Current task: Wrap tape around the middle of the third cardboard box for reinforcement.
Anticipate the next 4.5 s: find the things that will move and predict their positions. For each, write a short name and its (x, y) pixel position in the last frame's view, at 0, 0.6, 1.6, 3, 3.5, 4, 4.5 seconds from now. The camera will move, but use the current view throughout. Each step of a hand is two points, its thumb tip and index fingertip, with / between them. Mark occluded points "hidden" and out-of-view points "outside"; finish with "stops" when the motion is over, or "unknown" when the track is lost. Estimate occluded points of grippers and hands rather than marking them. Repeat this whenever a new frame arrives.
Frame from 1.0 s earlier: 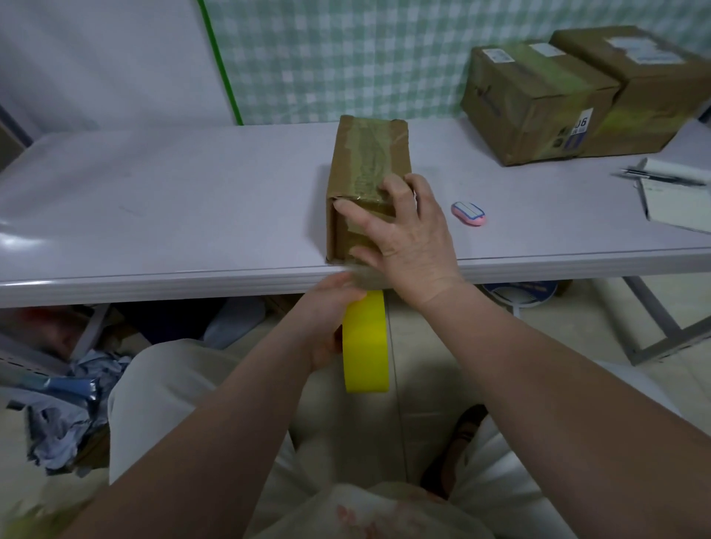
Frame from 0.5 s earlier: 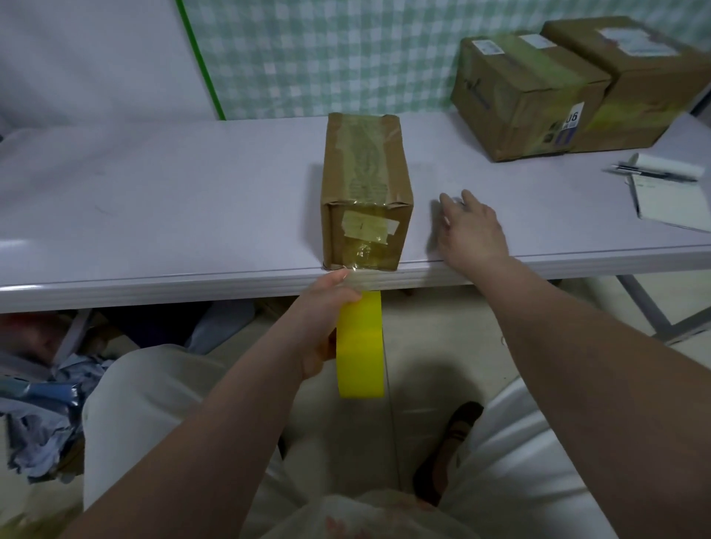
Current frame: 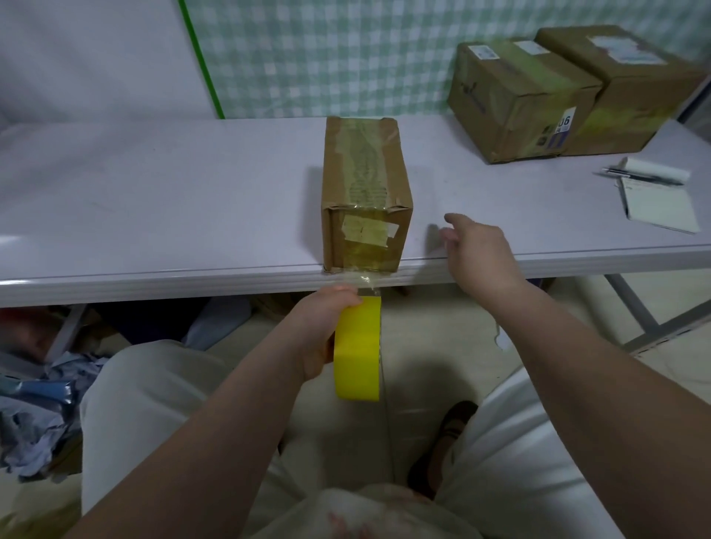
yellow tape roll: (358, 348) (352, 358) (332, 358) (329, 335) (326, 325) (299, 310) (228, 268)
small pink box cutter: hidden (373, 291) hidden (384, 270) (383, 259) (360, 247) (305, 217)
left hand: (362, 299)/(369, 291) (363, 302)/(367, 301) (348, 303)/(352, 300) (342, 300)/(344, 262) (345, 288)/(336, 257) (310, 288)/(309, 253) (240, 253)/(234, 210)
right hand: (450, 228)/(448, 210) (359, 281)/(365, 286) (390, 273)/(374, 269) (342, 263)/(341, 276) (340, 248)/(343, 255) (314, 242)/(325, 222) (255, 217)/(267, 220)

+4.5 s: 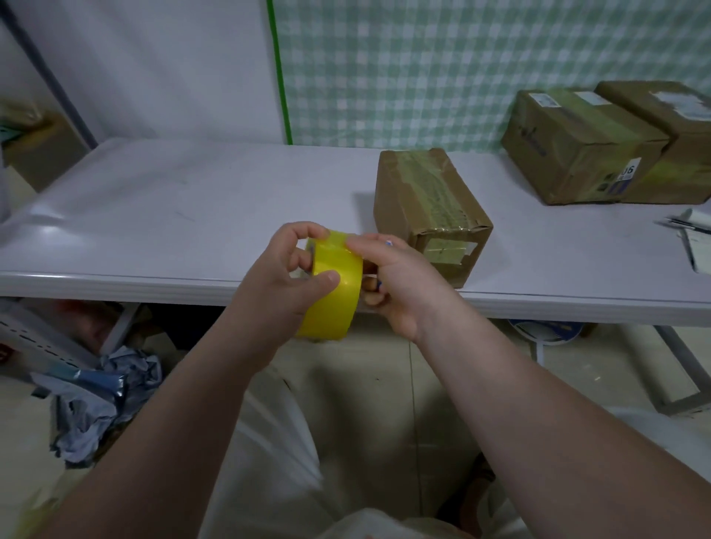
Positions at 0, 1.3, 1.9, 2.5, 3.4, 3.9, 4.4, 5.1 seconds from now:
small taped cardboard box: (431, 216) (434, 219) (471, 218) (451, 226) (453, 223) (460, 194) (438, 234) (498, 153)
yellow tape roll: (330, 287) (260, 226) stops
small pink box cutter: (388, 244) (320, 235) stops
left hand: (339, 273)/(333, 233) (398, 254)/(407, 226) (459, 117)/(454, 174) (491, 198)/(479, 151) (462, 165)/(456, 137) (479, 157)/(462, 146) (437, 228)/(430, 211) (439, 205)/(429, 198)
right hand: (344, 240)/(351, 243) (489, 208)/(473, 229) (496, 149)/(489, 179) (483, 158)/(469, 141) (462, 180)/(480, 136) (470, 168)/(476, 162) (453, 204)/(445, 226) (482, 162)/(519, 124)

